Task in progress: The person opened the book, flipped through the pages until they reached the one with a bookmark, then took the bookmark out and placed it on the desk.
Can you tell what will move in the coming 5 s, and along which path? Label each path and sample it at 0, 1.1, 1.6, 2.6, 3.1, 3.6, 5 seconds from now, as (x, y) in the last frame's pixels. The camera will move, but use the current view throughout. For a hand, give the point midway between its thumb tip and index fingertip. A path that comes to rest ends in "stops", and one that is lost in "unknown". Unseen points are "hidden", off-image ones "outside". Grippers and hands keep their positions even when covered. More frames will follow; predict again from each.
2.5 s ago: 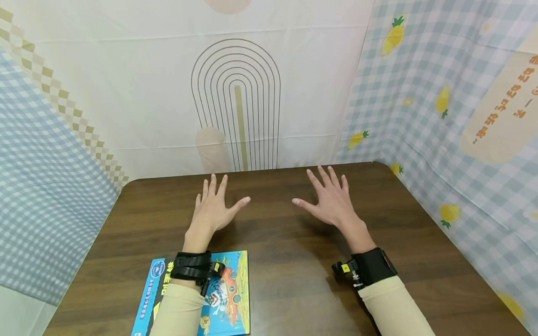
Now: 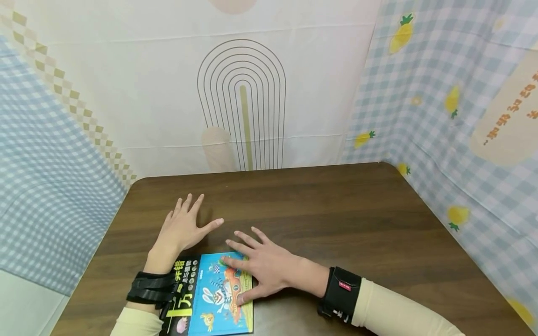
blue children's book: (200, 293) (201, 291) (205, 278) (209, 270) (214, 262) (220, 255) (245, 232)
left hand: (213, 206) (206, 228) (209, 244) (214, 241) (219, 235) (224, 229) (240, 211)
right hand: (231, 278) (231, 291) unknown

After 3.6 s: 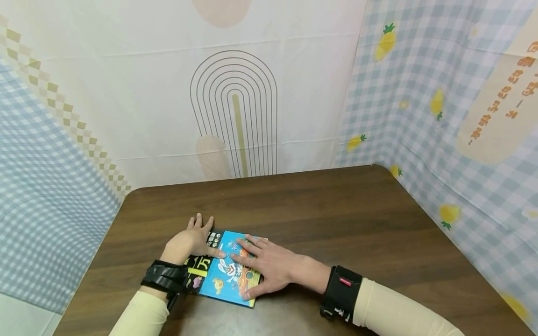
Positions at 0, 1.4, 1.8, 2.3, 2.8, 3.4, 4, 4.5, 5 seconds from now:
blue children's book: (217, 262) (241, 238) (242, 237) (244, 235) (246, 234) (247, 231) (258, 229) stops
left hand: (220, 236) (236, 218) (238, 216) (240, 214) (244, 212) (244, 209) (239, 213) (240, 218) unknown

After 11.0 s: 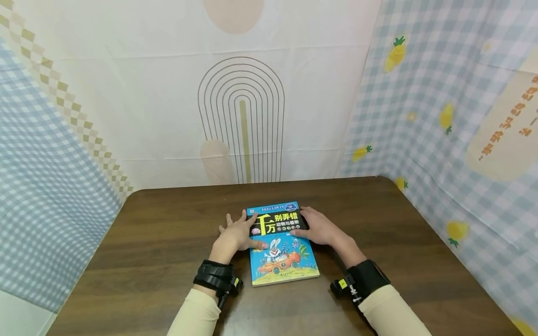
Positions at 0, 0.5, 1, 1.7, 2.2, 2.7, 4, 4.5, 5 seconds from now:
right hand: (295, 221) (295, 221) (297, 219) (296, 213) (297, 209) (296, 204) (292, 200) (285, 201) (282, 202)

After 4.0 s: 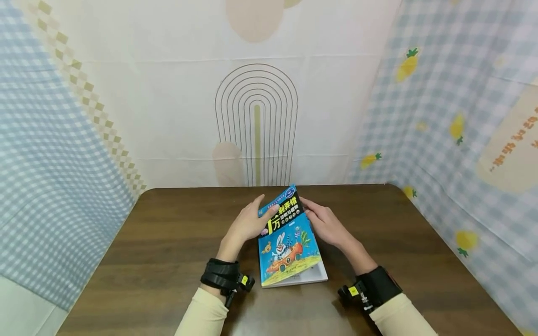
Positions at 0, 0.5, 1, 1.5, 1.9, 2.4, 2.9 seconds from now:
right hand: (303, 203) (296, 204) (294, 205) (287, 212) (278, 222) (273, 225) (272, 225)

